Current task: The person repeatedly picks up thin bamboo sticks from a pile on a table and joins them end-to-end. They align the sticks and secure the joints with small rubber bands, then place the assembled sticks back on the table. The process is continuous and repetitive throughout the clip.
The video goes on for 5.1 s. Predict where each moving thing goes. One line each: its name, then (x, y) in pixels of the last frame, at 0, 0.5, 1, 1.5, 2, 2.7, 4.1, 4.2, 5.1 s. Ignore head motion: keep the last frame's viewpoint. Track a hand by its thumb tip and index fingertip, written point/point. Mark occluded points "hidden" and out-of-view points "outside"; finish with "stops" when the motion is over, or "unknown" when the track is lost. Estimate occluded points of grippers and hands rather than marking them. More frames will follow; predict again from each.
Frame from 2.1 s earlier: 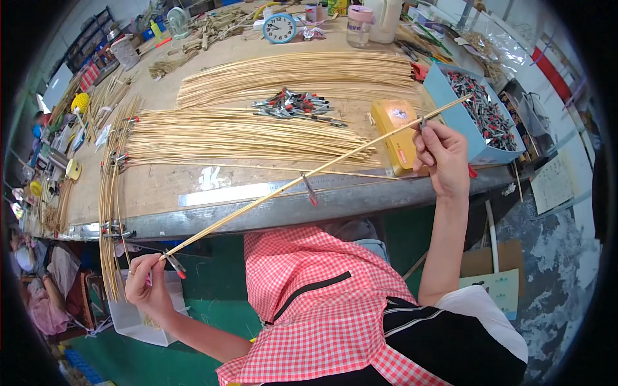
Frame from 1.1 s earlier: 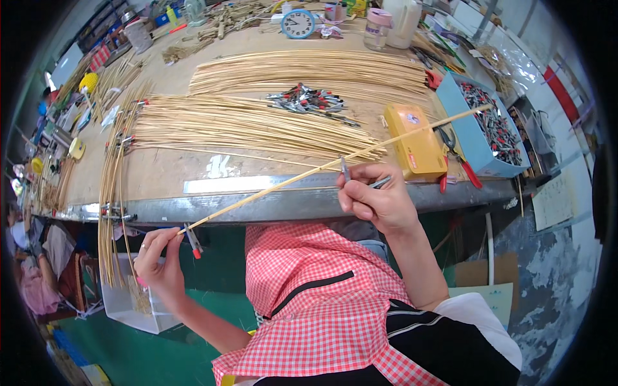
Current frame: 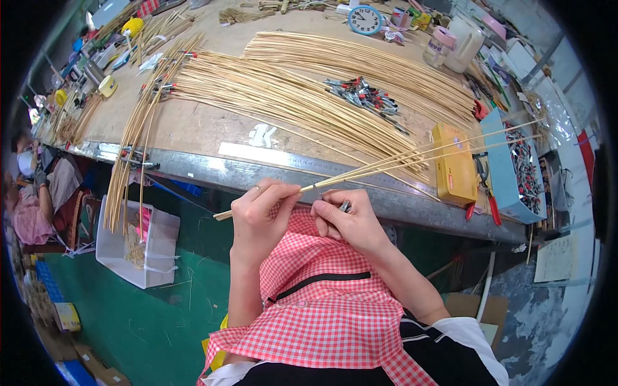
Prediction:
bundle of thin bamboo sticks: (372, 168) (263, 73) (265, 43) (243, 33) (261, 46) (258, 39) (210, 96) (206, 98) (209, 109)
single thin bamboo stick: hidden hidden hidden (271, 154) (256, 213) hidden hidden hidden hidden
left hand: (293, 193)/(293, 189) (246, 173)/(246, 172) (260, 176)/(262, 176) (250, 173)/(254, 174) (261, 162)/(265, 164) (261, 157)/(266, 158) (229, 178)/(232, 179) (226, 177)/(229, 179) (233, 176)/(239, 172)
right hand: (317, 204)/(314, 216) (381, 105)/(390, 92) (273, 157)/(270, 151) (275, 153)/(275, 151) (456, 305)/(415, 233) (169, 269)/(170, 266) (424, 103)/(422, 102) (428, 100)/(427, 98) (449, 143)/(446, 140)

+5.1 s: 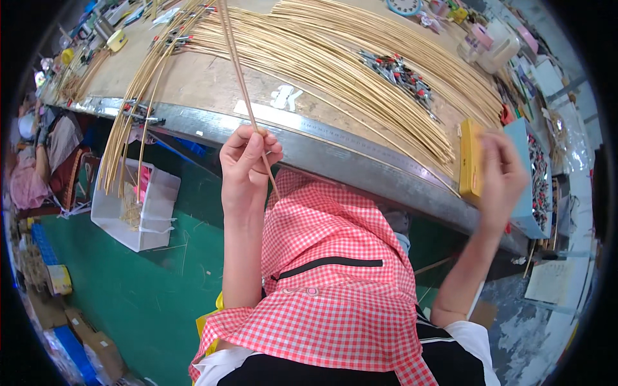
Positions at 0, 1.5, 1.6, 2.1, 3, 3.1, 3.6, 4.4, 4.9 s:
bundle of thin bamboo sticks: (235, 58) (455, 118) (455, 121) (461, 136) (386, 57) (388, 60) (409, 84) (429, 98) (423, 95)
metal clip with red tips: hidden hidden hidden hidden hidden hidden hidden (445, 97) (381, 157)
left hand: (253, 137)/(260, 134) (350, 178)/(352, 169) (351, 178)/(352, 169) (348, 175)/(349, 167) (326, 139)/(326, 132) (327, 139)/(327, 132) (332, 160)/(342, 181) (337, 159)/(337, 166) (336, 155)/(336, 165)
right hand: (487, 143)/(484, 139) (402, 154)/(396, 138) (401, 154)/(396, 138) (396, 157)/(393, 145) (354, 104)/(353, 99) (357, 103)/(355, 98) (368, 131)/(366, 125) (444, 99)/(446, 92) (389, 160)/(377, 148)

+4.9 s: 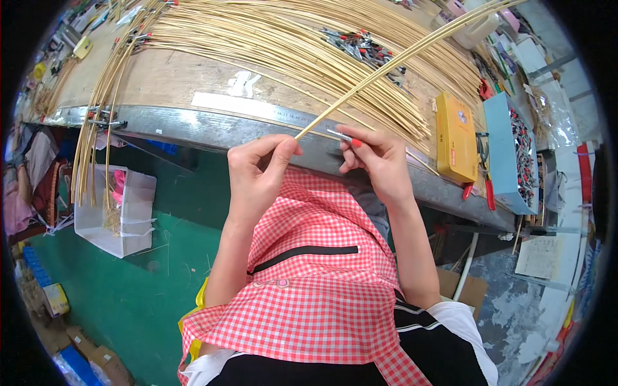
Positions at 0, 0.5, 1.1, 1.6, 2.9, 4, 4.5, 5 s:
bundle of thin bamboo sticks: (386, 68) (400, 71) (410, 74) (414, 89) (342, 149) (350, 99) (336, 118) (353, 143)
metal clip with red tips: (346, 138) (346, 133) (334, 136) (314, 156) hidden hidden hidden hidden
metal clip with black tips: hidden hidden hidden hidden hidden hidden (378, 128) (326, 168)
left hand: (293, 140)/(295, 150) (295, 143)/(296, 153) (297, 149)/(298, 154) (275, 158)/(280, 165) (293, 170)/(291, 160) (278, 154)/(282, 152) (287, 155)/(292, 149) (308, 165)/(312, 157)
right hand: (355, 140)/(341, 129) (355, 142)/(346, 125) (345, 142)/(335, 128) (389, 111)/(379, 96) (350, 148)/(344, 134) (402, 67)/(402, 67) (391, 136)/(381, 123) (336, 181)/(330, 165)

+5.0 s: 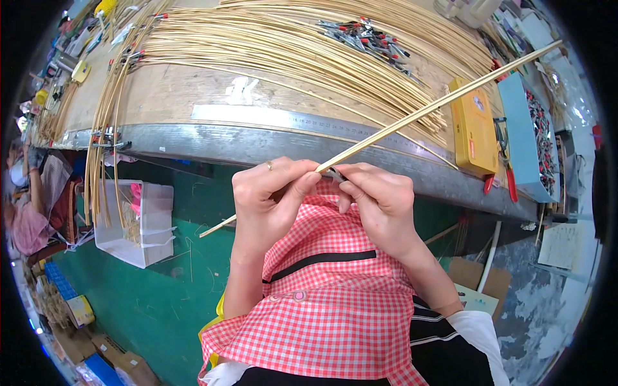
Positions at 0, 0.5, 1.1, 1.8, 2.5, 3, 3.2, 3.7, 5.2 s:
bundle of thin bamboo sticks: (362, 145) (351, 155) (355, 175) (360, 185) (315, 151) (307, 151) (308, 148) (311, 147) (324, 148)
metal clip with red tips: hidden (222, 224) hidden hidden hidden hidden hidden (223, 244) (203, 187)
metal clip with black tips: (335, 175) (336, 176) (300, 217) hidden hidden hidden hidden hidden (418, 163)
metal clip with black tips: hidden hidden hidden hidden (396, 52) (377, 115) (346, 149) (329, 159) (529, 169)
left hand: (315, 173)/(318, 165) (315, 178)/(317, 169) (312, 189)/(315, 159) (332, 200)/(335, 189) (302, 167)/(304, 171) (297, 161)/(301, 163) (298, 159)/(302, 159) (300, 157)/(304, 155) (150, 168)/(152, 153)
right hand: (347, 187)/(339, 171) (352, 179)/(349, 153) (334, 186)/(326, 183) (381, 177)/(376, 170) (394, 56)/(398, 53) (387, 112)/(372, 103) (351, 165)/(344, 140) (341, 169)/(332, 155) (543, 146)/(539, 139)

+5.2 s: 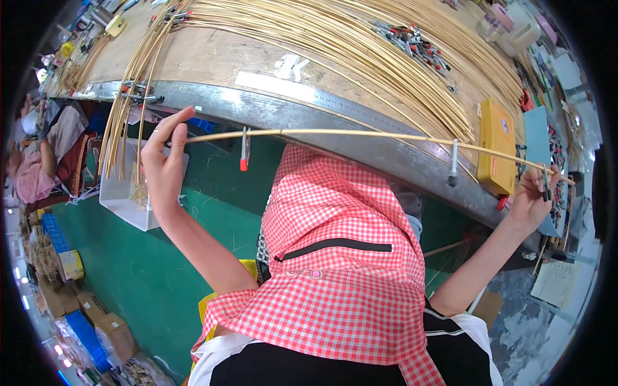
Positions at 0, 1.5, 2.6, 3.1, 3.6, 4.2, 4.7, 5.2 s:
bundle of thin bamboo sticks: hidden hidden hidden (264, 108) (280, 116) (282, 117) (278, 124) (276, 125)
single thin bamboo stick: hidden hidden hidden (270, 71) (294, 125) (296, 126) (338, 114) (357, 122)
left hand: (185, 124)/(188, 110) (162, 119)/(166, 98) (259, 114)/(265, 93) (269, 109)/(286, 96) (268, 110)/(283, 98) (265, 113)/(283, 98) (254, 112)/(270, 101) (242, 108)/(256, 99)
right hand: (557, 177)/(554, 169) (467, 71)/(466, 69) (497, 75)/(502, 77) (384, 186)/(381, 182) (393, 189)/(374, 158) (387, 194)/(373, 162) (396, 159)/(393, 141) (432, 131)/(435, 128)

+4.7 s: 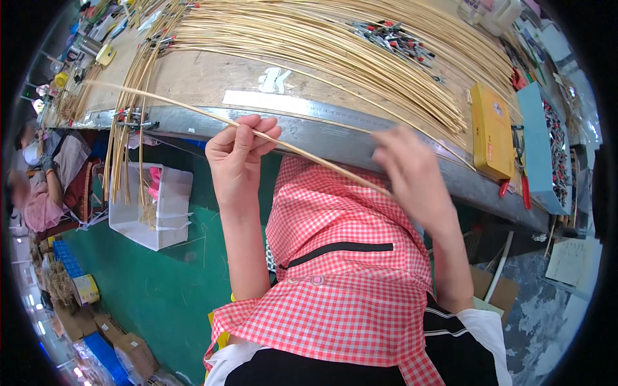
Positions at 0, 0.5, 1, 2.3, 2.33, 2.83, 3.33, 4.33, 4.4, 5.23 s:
bundle of thin bamboo sticks: (266, 137) (264, 138) (271, 129) (397, 40) (395, 42) (381, 51) (312, 50) (344, 63) (348, 63) (401, 74)
single thin bamboo stick: (323, 121) (343, 126) (343, 126) (343, 126) (343, 126) (343, 126) (343, 126) (343, 126) (343, 126) hidden
small metal spring clip: hidden hidden hidden hidden hidden hidden hidden (430, 78) (431, 80) (375, 122)
left hand: (241, 129)/(255, 117) (230, 126)/(242, 116) (248, 122)/(262, 109) (386, 69)/(389, 55) (381, 76)/(385, 63) (346, 101)/(352, 88) (279, 119)/(285, 113) (312, 129)/(325, 135) unknown
right hand: (385, 157)/(381, 140) (421, 125)/(423, 122) (401, 179)/(396, 167) outside outside (379, 48)/(378, 44) (402, 45)/(401, 45) (435, 77)/(426, 68) (436, 79)/(426, 69) (389, 136)/(377, 121)

